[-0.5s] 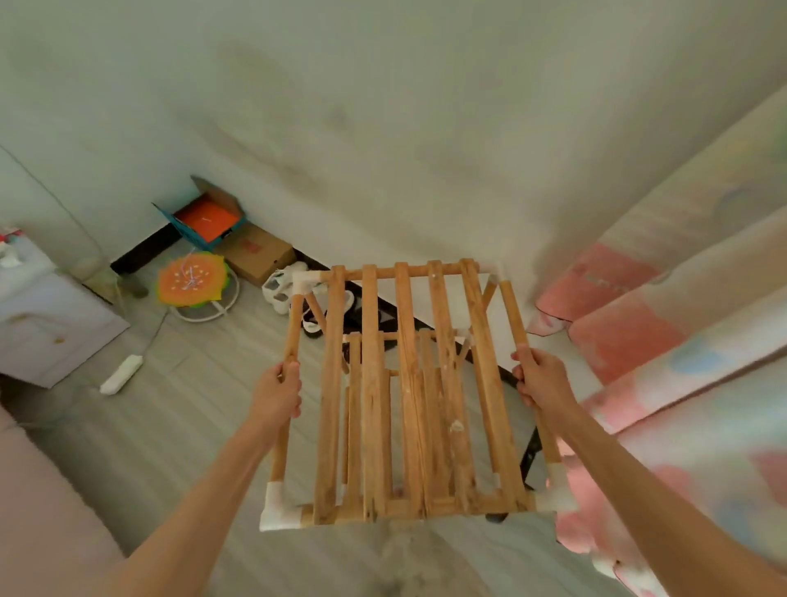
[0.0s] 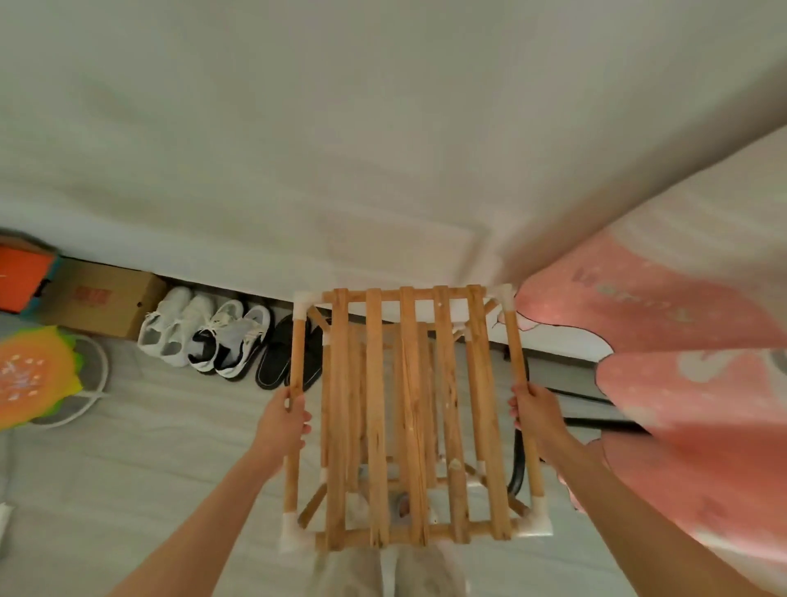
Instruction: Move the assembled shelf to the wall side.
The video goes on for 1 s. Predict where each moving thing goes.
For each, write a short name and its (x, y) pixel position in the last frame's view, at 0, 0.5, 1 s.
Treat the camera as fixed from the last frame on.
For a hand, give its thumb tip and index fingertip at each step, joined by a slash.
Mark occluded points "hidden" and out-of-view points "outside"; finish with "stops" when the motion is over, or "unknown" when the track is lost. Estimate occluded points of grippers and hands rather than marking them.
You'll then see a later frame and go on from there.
wooden slatted shelf with white corner connectors: (409, 412) (417, 374) (423, 357)
left hand: (299, 392)/(305, 390) (338, 353)/(343, 348) (348, 335)/(354, 337)
right hand: (516, 384)/(505, 390) (504, 374)/(496, 374) (504, 356)/(498, 357)

